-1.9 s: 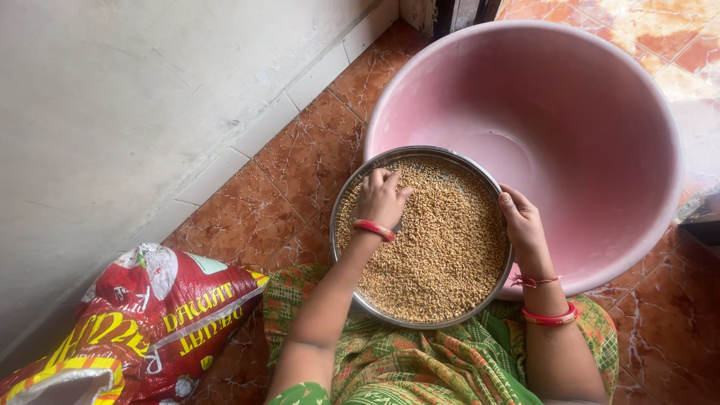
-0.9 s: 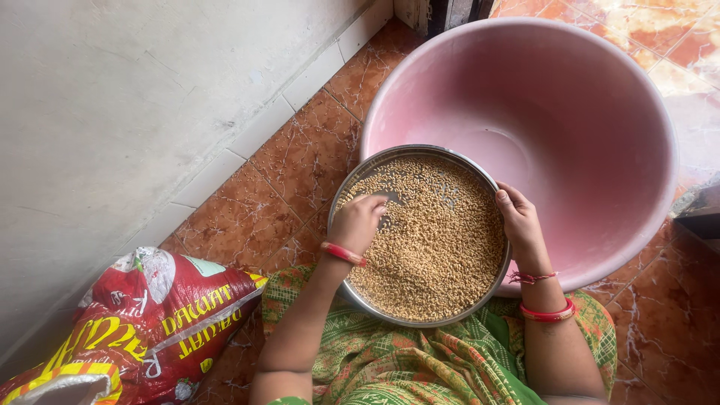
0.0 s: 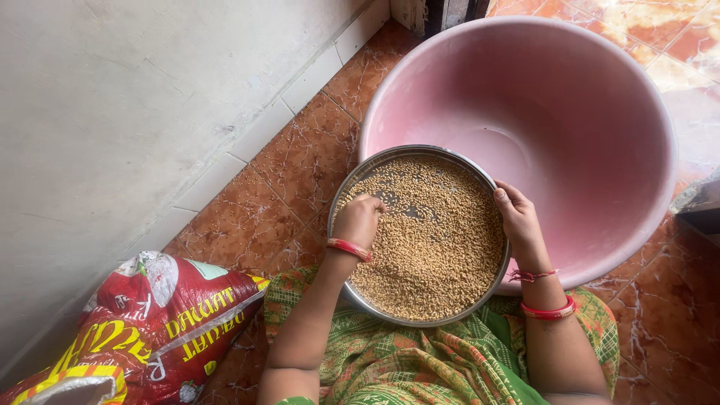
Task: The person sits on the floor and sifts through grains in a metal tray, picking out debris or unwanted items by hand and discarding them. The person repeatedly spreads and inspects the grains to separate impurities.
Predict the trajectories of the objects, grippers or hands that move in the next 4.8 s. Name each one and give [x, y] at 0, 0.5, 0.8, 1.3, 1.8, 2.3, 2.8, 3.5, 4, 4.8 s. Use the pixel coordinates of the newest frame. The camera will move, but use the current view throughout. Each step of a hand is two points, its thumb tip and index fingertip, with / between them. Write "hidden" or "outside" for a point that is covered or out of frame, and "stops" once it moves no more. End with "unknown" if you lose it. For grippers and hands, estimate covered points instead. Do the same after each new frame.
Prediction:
left hand: [382, 212]/[387, 212] [385, 190]/[392, 178] [344, 211]/[347, 199] [385, 225]/[386, 210] [357, 215]/[358, 206] [385, 210]/[391, 206] [395, 211]/[394, 209] [335, 204]/[331, 188] [442, 235]/[431, 211] [372, 195]/[376, 190]

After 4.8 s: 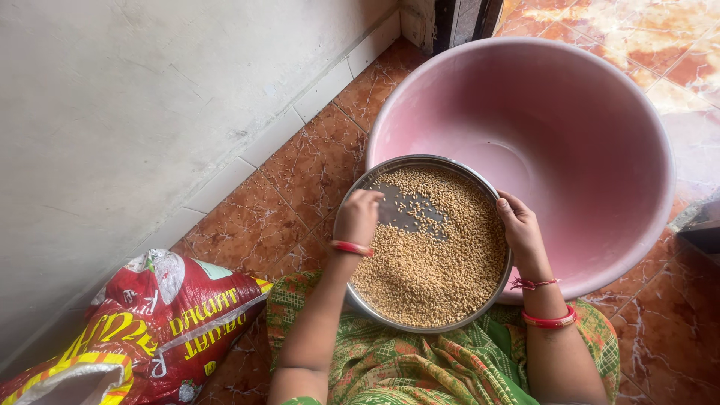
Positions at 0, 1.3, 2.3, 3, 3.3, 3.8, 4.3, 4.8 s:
left hand: [379, 202]/[383, 197] [371, 208]/[365, 208] [367, 198]/[368, 199] [365, 196]/[365, 193] [334, 184]/[332, 169] [389, 189]/[385, 185] [373, 195]/[377, 198] [386, 201]/[385, 200]

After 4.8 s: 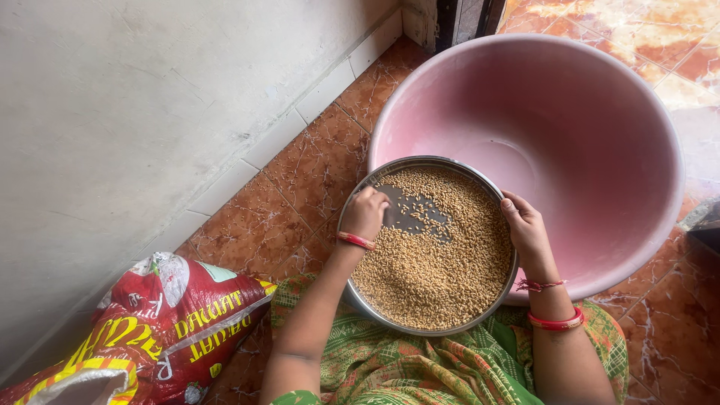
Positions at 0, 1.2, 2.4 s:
round steel tray of grains: [428, 245] [428, 245] [373, 300]
left hand: [388, 204]/[386, 203] [401, 205]/[401, 209] [280, 307]/[282, 281]
right hand: [504, 201]/[496, 193] [504, 201]/[497, 193] [455, 262]/[442, 241]

